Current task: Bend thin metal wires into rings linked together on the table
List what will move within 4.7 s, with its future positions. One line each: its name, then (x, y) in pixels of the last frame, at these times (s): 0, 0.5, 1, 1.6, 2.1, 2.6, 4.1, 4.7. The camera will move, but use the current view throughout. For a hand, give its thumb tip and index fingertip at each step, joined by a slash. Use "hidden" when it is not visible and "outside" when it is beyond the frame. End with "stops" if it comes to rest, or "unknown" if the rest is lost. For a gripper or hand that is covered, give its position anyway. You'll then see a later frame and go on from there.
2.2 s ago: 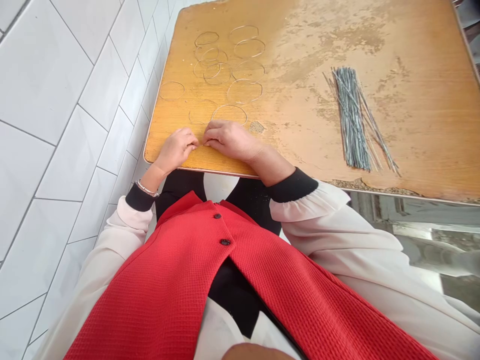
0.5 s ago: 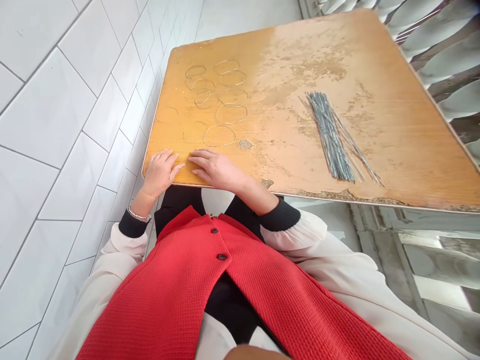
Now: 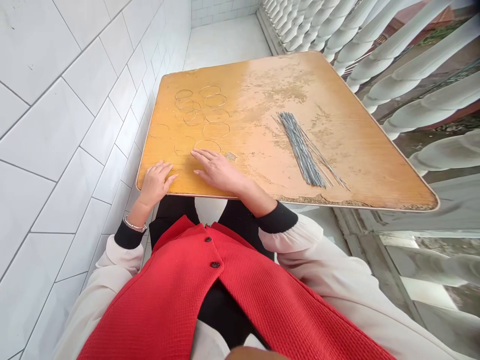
thin metal wire: (327, 163) (327, 163) (327, 163) (321, 157) (317, 153) hidden (290, 144) (230, 168)
thin wire ring: (173, 162) (174, 157) (176, 150) stops
thin wire ring: (207, 149) (202, 136) (205, 132) stops
left hand: (175, 177)/(173, 168) (181, 169)/(177, 162) (187, 160)/(179, 154) (179, 155)/(184, 154) (195, 166)/(201, 165) (198, 168)/(202, 168) (192, 148)/(194, 152) (222, 170)/(223, 170)
right hand: (195, 171)/(189, 155) (187, 155)/(189, 139) (197, 166)/(195, 150) (275, 152)/(270, 154) (310, 152)/(308, 150) unknown

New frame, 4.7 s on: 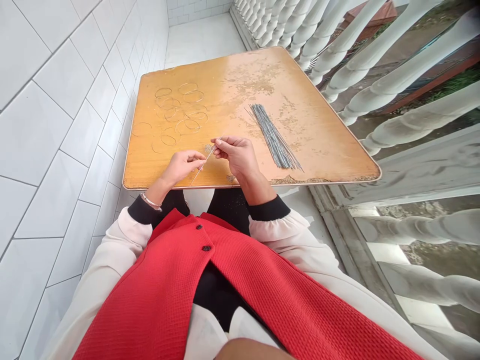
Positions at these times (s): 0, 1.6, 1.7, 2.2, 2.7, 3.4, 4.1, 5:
thin metal wire: (207, 158) (189, 150) (189, 151) (190, 156) (186, 149) (189, 122) stops
left hand: (204, 162)/(205, 162) (190, 152)/(191, 155) (191, 152)/(191, 155) (184, 146)/(184, 151) (162, 142)/(160, 149) (171, 136)/(169, 144) (172, 133)/(177, 139) (174, 136)/(179, 140)
right hand: (210, 140)/(213, 144) (278, 127)/(274, 127) (273, 130)/(273, 127) (203, 162)/(200, 162) (218, 159)/(214, 163) (213, 141)/(216, 145) (210, 135)/(214, 142) (211, 135)/(214, 141)

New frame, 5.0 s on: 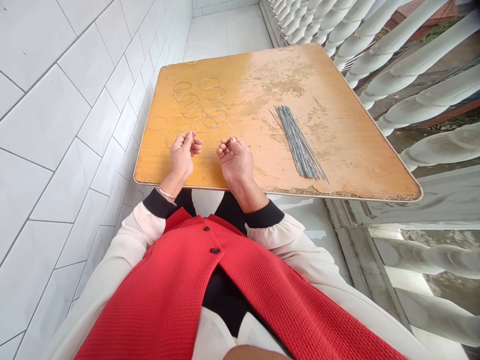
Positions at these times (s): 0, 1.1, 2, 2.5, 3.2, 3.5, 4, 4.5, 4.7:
thin metal wire: (212, 115) (208, 118) (207, 121) (208, 119) (203, 120) (203, 136) (206, 137) (205, 133) (204, 132)
left hand: (190, 132)/(195, 136) (187, 136)/(191, 140) (188, 138)/(193, 140) (189, 135)/(195, 143) (189, 139)/(190, 139) (206, 142)/(205, 142) (209, 137)/(205, 145) (205, 131)/(199, 141) (203, 130)/(198, 140)
right hand: (229, 134)/(231, 141) (222, 141)/(220, 142) (224, 142)/(220, 143) (222, 129)/(222, 138) (219, 138)/(216, 143) (215, 144)/(209, 147) (210, 140)/(208, 148) (213, 146)/(208, 145) (212, 149)/(205, 148)

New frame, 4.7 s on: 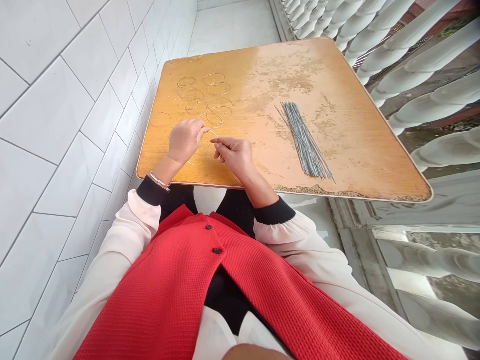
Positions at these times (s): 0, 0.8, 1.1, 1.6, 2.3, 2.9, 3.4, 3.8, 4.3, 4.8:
thin metal wire: (208, 128) (213, 121) (213, 119) (211, 123) (209, 166) (212, 153) (213, 162) (215, 145) (222, 149) (206, 143)
left hand: (207, 127)/(202, 136) (199, 132)/(201, 139) (199, 130)/(201, 135) (192, 130)/(199, 133) (203, 132)/(208, 138) (197, 137)/(204, 136) (203, 136)/(206, 143) (199, 139)/(203, 143) (215, 155)/(221, 160) (198, 133)/(201, 135)
right hand: (215, 146)/(209, 145) (226, 128)/(224, 134) (222, 129)/(224, 135) (223, 144)/(227, 134) (217, 133)/(215, 139) (221, 138)/(222, 136) (227, 128)/(224, 133) (219, 135)/(217, 137) (226, 133)/(218, 145) (220, 134)/(218, 138)

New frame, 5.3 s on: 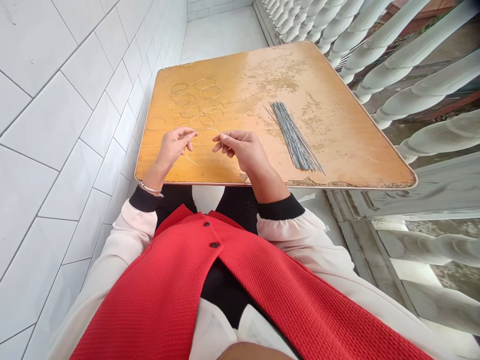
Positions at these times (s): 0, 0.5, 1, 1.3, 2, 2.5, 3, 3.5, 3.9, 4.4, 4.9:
thin metal wire: (203, 131) (201, 138) (204, 141) (205, 141) (211, 121) (210, 118) (208, 117) (206, 127) (204, 127) stops
left hand: (197, 132)/(198, 137) (204, 139)/(204, 140) (204, 135)/(200, 140) (210, 137)/(203, 146) (200, 129)/(202, 133) (194, 134)/(201, 140) (193, 131)/(197, 139) (194, 139)/(196, 135) (197, 152)/(201, 145) (192, 157)/(197, 157) (200, 155)/(191, 157)
right hand: (215, 134)/(214, 142) (206, 140)/(207, 147) (207, 148)/(209, 151) (207, 147)/(211, 152) (219, 135)/(222, 141) (216, 144)/(219, 146) (221, 146)/(221, 141) (218, 155)/(213, 155) (211, 151)/(208, 155) (211, 154)/(206, 158) (206, 156)/(209, 158)

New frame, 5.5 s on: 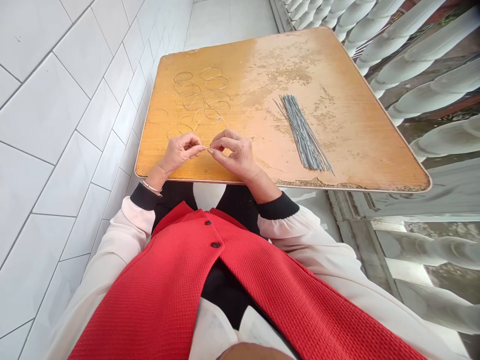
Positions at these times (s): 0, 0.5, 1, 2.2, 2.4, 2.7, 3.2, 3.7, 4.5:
thin metal wire: (209, 117) (209, 116) (209, 113) (211, 109) (211, 109) (211, 111) (209, 118) (203, 131) (204, 129)
left hand: (208, 146)/(197, 150) (209, 145)/(200, 150) (209, 148)/(200, 151) (198, 136)/(201, 140) (196, 134)/(200, 135) (192, 130)/(196, 132) (195, 134)/(198, 138) (200, 124)/(198, 131) (203, 121)/(203, 133)
right hand: (205, 150)/(210, 154) (209, 148)/(210, 149) (230, 123)/(226, 129) (215, 139)/(214, 140) (214, 140)/(212, 141) (212, 141)/(210, 143) (209, 140)/(208, 145) (212, 142)/(215, 154) (207, 148)/(207, 142)

